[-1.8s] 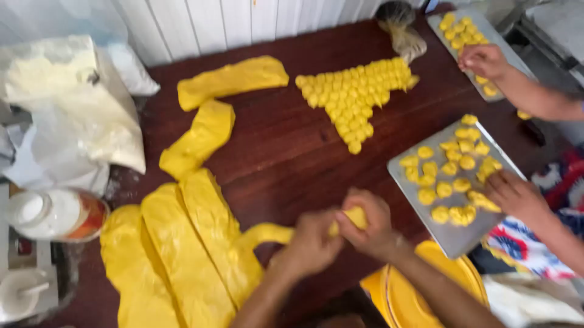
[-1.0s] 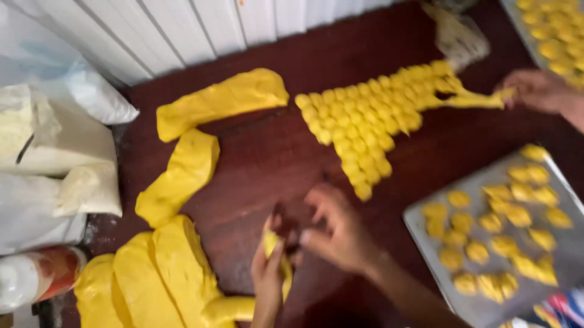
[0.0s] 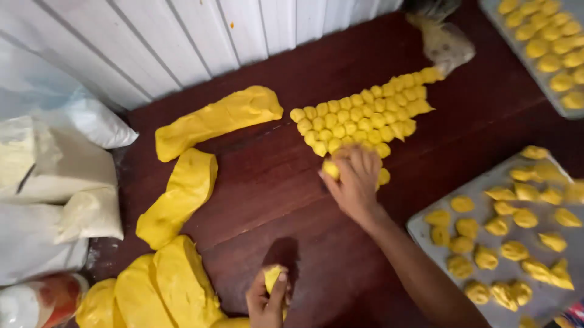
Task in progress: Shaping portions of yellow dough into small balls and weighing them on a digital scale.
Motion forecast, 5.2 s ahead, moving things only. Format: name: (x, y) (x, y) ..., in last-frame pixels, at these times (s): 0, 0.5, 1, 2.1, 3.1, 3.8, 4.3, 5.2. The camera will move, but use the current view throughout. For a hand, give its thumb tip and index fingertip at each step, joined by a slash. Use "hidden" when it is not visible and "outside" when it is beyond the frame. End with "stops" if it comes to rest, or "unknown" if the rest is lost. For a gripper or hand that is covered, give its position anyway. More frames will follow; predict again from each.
yellow dough rope: (276, 287) (292, 323) outside outside (310, 292) outside (293, 273) (298, 321)
left hand: (282, 278)/(284, 271) (297, 311)/(300, 259) outside outside (312, 290)/(297, 240) (292, 327)/(296, 316) (304, 268)/(280, 221) (303, 294)/(309, 288)
right hand: (320, 170)/(332, 159) (309, 308)/(308, 283) (339, 321)/(360, 319) outside (310, 291)/(306, 270) (356, 280)/(357, 254) (308, 281)/(304, 239) (354, 237)/(360, 223)

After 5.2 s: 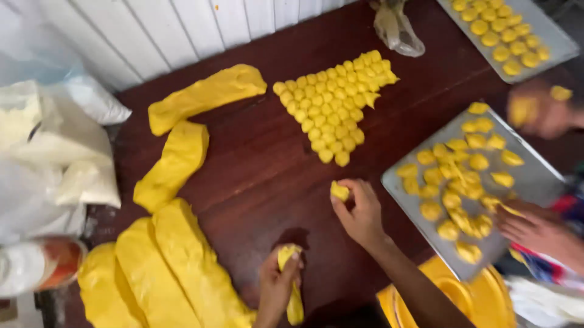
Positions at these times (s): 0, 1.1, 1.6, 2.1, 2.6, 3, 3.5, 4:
yellow dough rope: (292, 281) (343, 251) (345, 216) (329, 254) (334, 318) (347, 276) (313, 279) (323, 252)
small yellow dough ball: hidden hidden hidden hidden hidden (347, 244) (312, 15) (312, 15)
left hand: (294, 257)/(299, 252) (348, 291)/(341, 261) (344, 237)/(334, 202) (349, 266)/(341, 253) outside/(337, 300) (367, 279)/(365, 280) (314, 300)/(304, 248) (332, 257)/(332, 242)
right hand: (335, 199)/(340, 185) (338, 281)/(341, 260) (337, 229)/(341, 192) (344, 263)/(348, 231) (329, 318)/(329, 311) (338, 253)/(351, 245) (313, 289)/(307, 270) (338, 253)/(360, 248)

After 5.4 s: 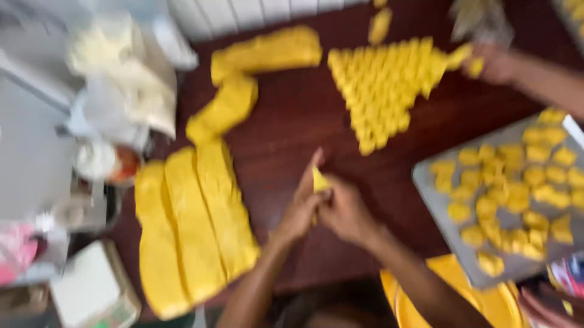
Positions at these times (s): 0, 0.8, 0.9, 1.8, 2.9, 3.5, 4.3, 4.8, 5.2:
yellow dough rope: (318, 190) (300, 194) (321, 184) (288, 281) hidden hidden hidden hidden hidden
long yellow dough strip: (266, 52) (266, 52) (266, 52) (266, 52) (266, 52) (266, 52) (258, 52) (315, 213) (337, 218)
small yellow dough piece: hidden hidden hidden hidden (280, 290) (330, 161) hidden hidden (336, 251)
left hand: (324, 196)/(319, 155) (305, 204)/(302, 160) (326, 190)/(327, 155) (288, 300)/(301, 291) (239, 267)/(257, 258) (213, 164)/(215, 156) (243, 57)/(235, 36) (271, 248)/(285, 231) (291, 221)/(282, 197)
right hand: (320, 204)/(314, 190) (347, 180)/(359, 146) (318, 205)/(325, 164) (299, 295)/(298, 290) (287, 267)/(284, 276) (330, 149)/(327, 149) (264, 54)/(259, 40) (399, 245)/(405, 222) (341, 252)/(343, 238)

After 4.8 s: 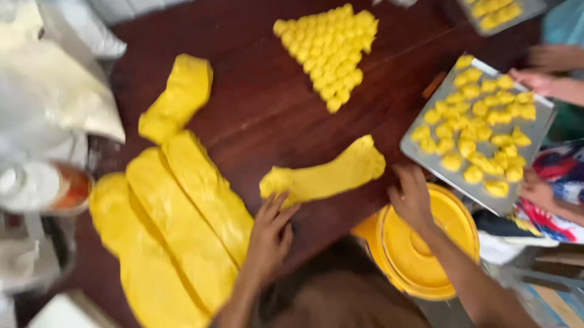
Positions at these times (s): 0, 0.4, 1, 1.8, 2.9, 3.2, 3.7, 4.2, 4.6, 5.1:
long yellow dough strip: (324, 178) (339, 180) (342, 178) (350, 187) (342, 178) (340, 188) (343, 187) (342, 181) (363, 168) (347, 194)
small yellow dough piece: hidden (357, 206) (318, 239) (318, 239) hidden hidden hidden hidden hidden hidden
left hand: (287, 228)/(298, 205) (292, 198)/(279, 176) (290, 186)/(281, 166) (318, 190)/(309, 159) (359, 162)/(343, 129) (360, 185)/(353, 173) (363, 192)/(349, 156) (366, 187)/(342, 161) (387, 178)/(360, 154) (384, 211)/(377, 180)
right hand: (394, 189)/(395, 167) (355, 209)/(354, 194) (309, 216)/(307, 188) (323, 178)/(324, 168) (367, 131)/(376, 129) (374, 161)/(385, 164) (357, 171)/(365, 175) (359, 160)/(361, 151) (384, 164)/(381, 146) (382, 194)/(381, 168)

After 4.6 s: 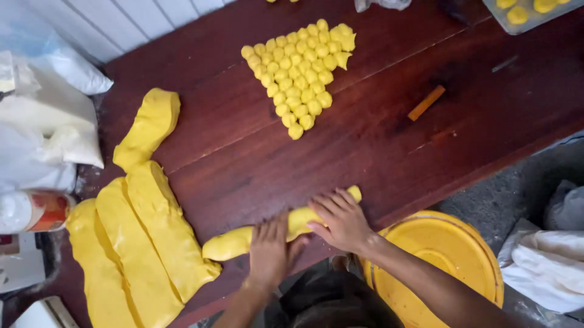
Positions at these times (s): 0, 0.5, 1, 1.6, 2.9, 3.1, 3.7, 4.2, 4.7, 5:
long yellow dough strip: (283, 226) (263, 250) (266, 260) (253, 160) (303, 159) (285, 158) (311, 147) (310, 201) (178, 260) (151, 264)
left hand: (311, 239)/(285, 208) (300, 276)/(291, 245) (226, 270)/(222, 257) (262, 149)/(245, 123) (403, 122)/(386, 80) (361, 147)/(353, 105) (269, 119)/(239, 95) (277, 222)/(280, 198) (261, 266)/(264, 237) (235, 323)/(226, 297)
right hand: (308, 223)/(311, 200) (304, 254)/(308, 225) (318, 255)/(329, 234) (301, 129)/(317, 95) (407, 102)/(439, 75) (407, 119)/(420, 95) (413, 144)/(441, 119) (423, 187)/(438, 181) (253, 261)/(250, 241) (223, 301)/(223, 291)

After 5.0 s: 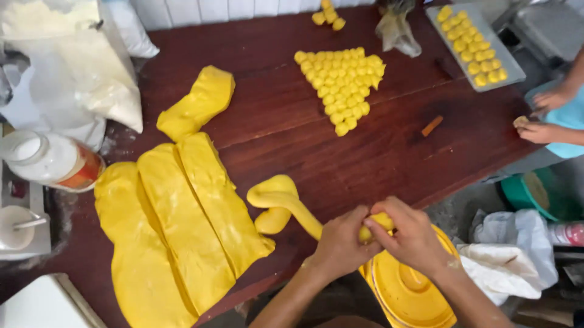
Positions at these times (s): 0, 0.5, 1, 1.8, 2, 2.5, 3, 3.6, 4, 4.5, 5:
long yellow dough strip: (287, 205) (328, 185) (282, 205) (298, 182) (294, 196) (290, 197) (301, 192) (302, 192) (295, 174) (298, 158) (327, 163)
small yellow dough ball: hidden (371, 207) (354, 137) (362, 125) (362, 125) (362, 125) (362, 125) (362, 125) (362, 125) hidden hidden
small yellow dough ball: hidden hidden hidden hidden hidden (389, 161) (380, 108) stops
small yellow dough ball: hidden hidden hidden hidden hidden hidden hidden (399, 177) (397, 79) (395, 73) (395, 73)
small yellow dough ball: hidden hidden hidden hidden hidden hidden hidden hidden hidden (352, 133) (386, 159)
left hand: (380, 242)/(371, 221) (413, 216)/(417, 215) (321, 212)/(321, 208) (367, 160)/(357, 130) (366, 194)/(362, 187) (349, 185)/(354, 183) (350, 174)/(345, 155) (381, 200)/(386, 192) (337, 182)/(336, 180) (354, 141)/(344, 106) (396, 181)/(398, 181)
right hand: (370, 223)/(373, 212) (365, 205)/(374, 205) (354, 138)/(359, 131) (350, 175)/(348, 159) (356, 181)/(358, 169) (392, 168)/(388, 151) (360, 187)/(355, 161) (380, 175)/(386, 171) (390, 88)/(390, 82) (338, 148)/(347, 125) (375, 159)/(385, 160)

